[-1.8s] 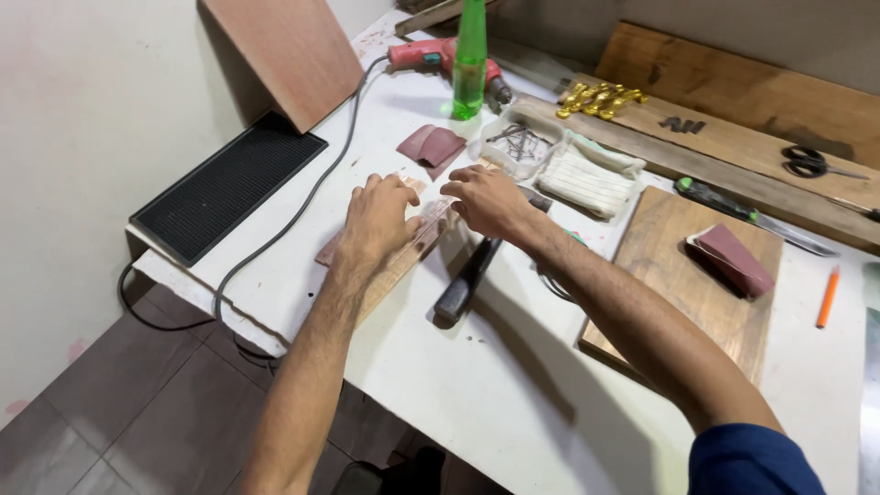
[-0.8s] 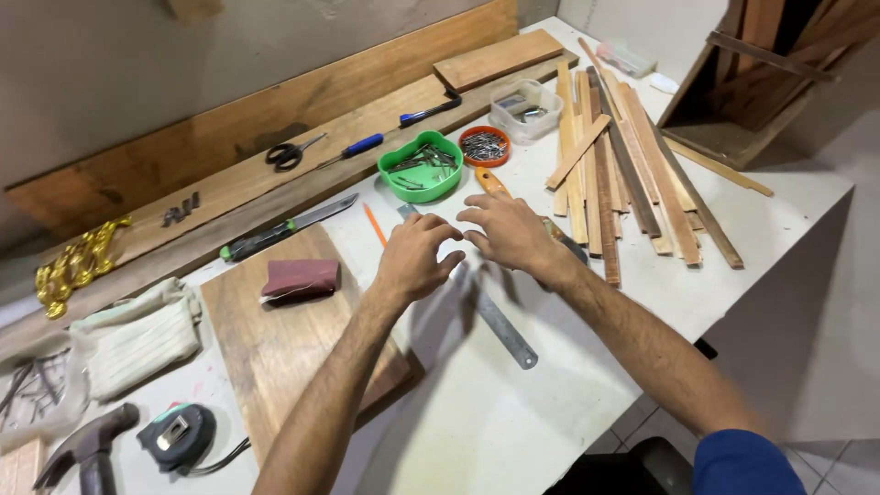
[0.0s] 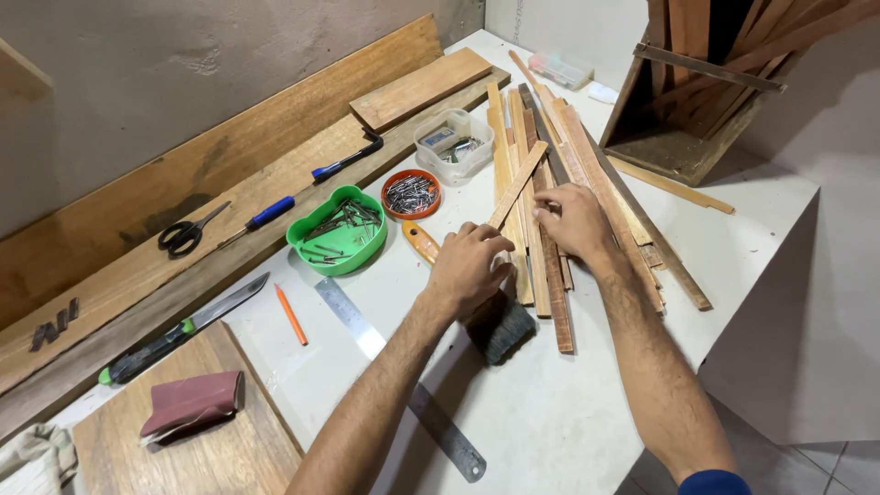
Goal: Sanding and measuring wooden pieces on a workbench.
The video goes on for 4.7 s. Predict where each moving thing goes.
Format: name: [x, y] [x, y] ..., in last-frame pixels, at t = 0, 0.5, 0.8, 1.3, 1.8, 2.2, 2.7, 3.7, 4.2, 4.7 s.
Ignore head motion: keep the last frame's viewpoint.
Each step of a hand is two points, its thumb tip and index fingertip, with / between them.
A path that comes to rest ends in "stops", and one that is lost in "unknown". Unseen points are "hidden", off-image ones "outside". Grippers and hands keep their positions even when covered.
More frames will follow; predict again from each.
short reddish wood strip: hidden hidden [525, 193] [523, 210] [533, 185] [560, 161] [468, 194] [424, 236] [273, 348] outside
folded maroon sandpaper: [193, 404] [193, 404] [193, 404] [193, 404] [193, 404] [193, 404] [193, 404] [193, 404] [193, 404] [161, 410]
short pale wood strip: [518, 186] [515, 177] [500, 177] [500, 177] [501, 179] [495, 177] [471, 174] stops
left hand: [508, 271]/[507, 253] [530, 255]/[518, 234] [520, 254]/[515, 231] [522, 255]/[515, 234] [526, 253]/[517, 232] [523, 256]/[516, 236] [491, 214]/[489, 179] [443, 241]/[435, 233] [293, 354]/[276, 336] outside
right hand: [535, 215]/[535, 199] [532, 219]/[533, 198] [537, 236]/[536, 203] [530, 291]/[532, 211] [549, 213]/[552, 218] [609, 180]/[598, 196] [543, 187]/[535, 202] [519, 213]/[516, 203] [348, 293]/[336, 281] [168, 452]/[145, 414]

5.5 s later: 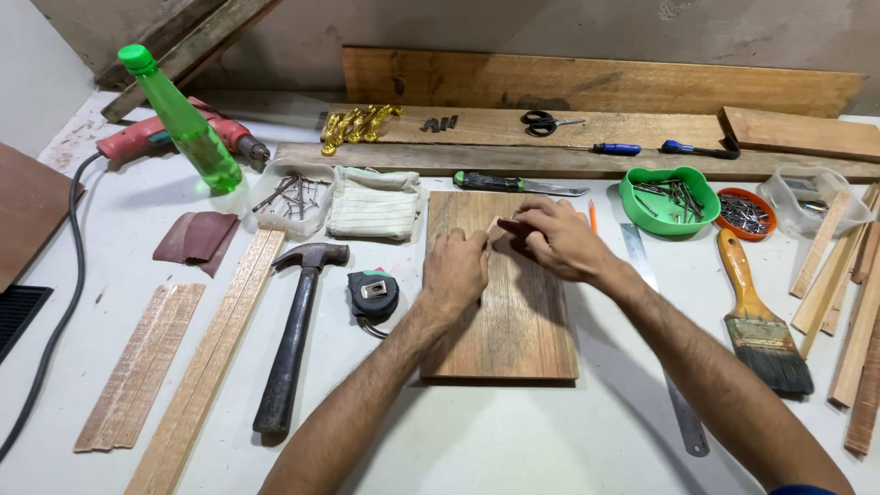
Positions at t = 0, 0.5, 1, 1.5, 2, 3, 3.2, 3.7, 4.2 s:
short reddish wood strip: [480, 245] [494, 254] [497, 257] [497, 266] [494, 271] [495, 268] [493, 274] [497, 268] [521, 265]
folded maroon sandpaper: [514, 230] [511, 239] [513, 239] [507, 239] [507, 243] [516, 237] [507, 254] [551, 220] [547, 294]
left hand: [487, 256]/[483, 237] [497, 257]/[487, 256] [489, 266]/[484, 259] [483, 271]/[481, 268] [503, 269]/[484, 270] [493, 280]/[479, 272] [495, 278]/[481, 270] [503, 270]/[513, 258] [521, 288]/[510, 238]
right hand: [532, 235]/[518, 221] [511, 252]/[507, 239] [513, 248]/[511, 236] [509, 241]/[507, 234] [505, 247]/[503, 238] [512, 243]/[513, 238] [508, 257]/[508, 249] [550, 226]/[549, 222] [552, 299]/[542, 284]

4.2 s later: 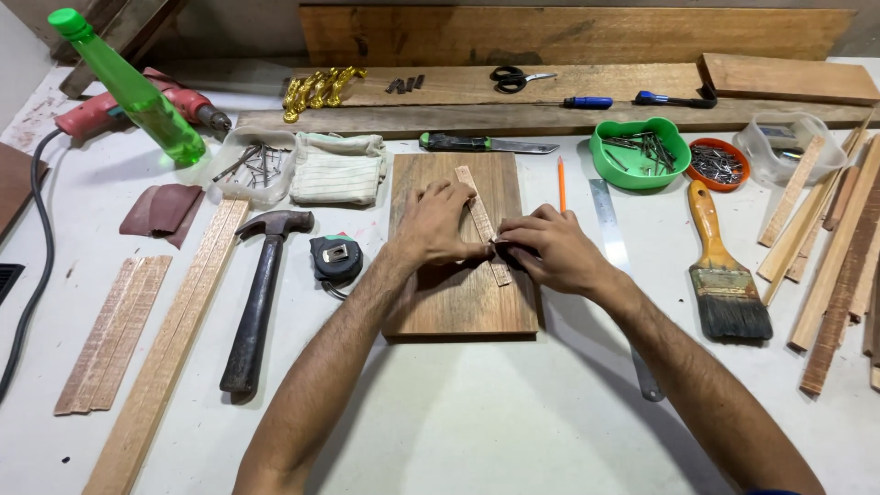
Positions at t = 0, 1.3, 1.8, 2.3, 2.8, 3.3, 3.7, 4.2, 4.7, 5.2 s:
short reddish wood strip: [483, 226] [488, 241] [488, 237] [488, 230] [490, 227] [490, 230] [490, 226] [487, 221] [468, 191] [448, 200]
folded maroon sandpaper: [510, 253] [470, 191] [477, 212] [478, 214] [484, 220] [469, 182] [485, 213] [479, 160] [527, 148] [463, 197]
left hand: [483, 249]/[471, 200] [495, 270]/[447, 182] [494, 271]/[448, 185] [493, 265]/[442, 183] [492, 263]/[449, 180] [494, 260]/[446, 172] [492, 261]/[448, 177] [490, 252]/[472, 189] [455, 198]/[448, 186] [447, 206]/[437, 197]
right hand: [511, 257]/[501, 243] [475, 192]/[472, 184] [480, 209]/[475, 200] [480, 212]/[473, 202] [486, 220]/[481, 210] [469, 182]/[465, 174] [483, 218]/[477, 208] [474, 164]/[469, 155] [520, 156]/[518, 146] [463, 203]/[460, 193]

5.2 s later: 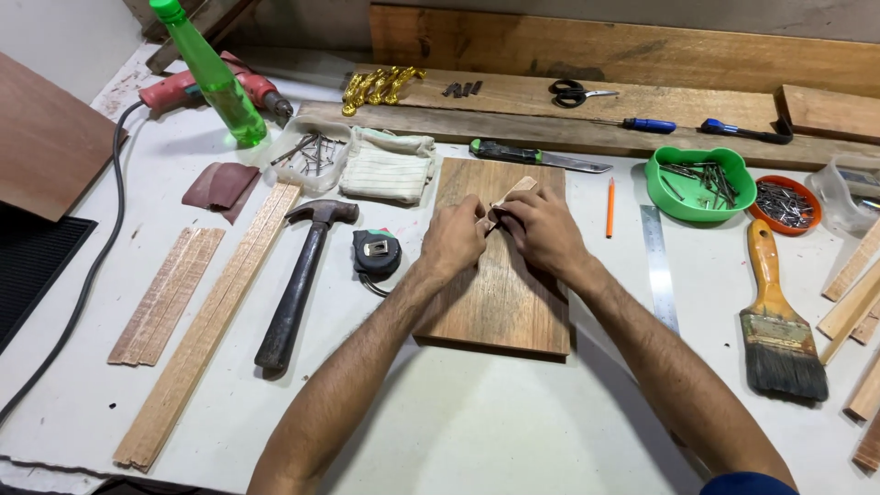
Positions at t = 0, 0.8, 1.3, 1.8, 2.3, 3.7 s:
short reddish wood strip: [490, 220] [487, 230] [425, 223] [233, 250] [137, 292] [121, 324]
folded maroon sandpaper: [505, 217] [531, 183] [508, 208] [535, 210] stops
left hand: [488, 224]/[478, 214] [488, 233]/[478, 226] [423, 226]/[419, 218] [267, 267]/[250, 241] [165, 302]/[147, 287] [277, 276]/[271, 254]
right hand: [504, 223]/[502, 212] [525, 185]/[531, 183] [498, 217]/[509, 206] [313, 246]/[304, 221] [241, 275]/[234, 253] [315, 261]/[307, 238]

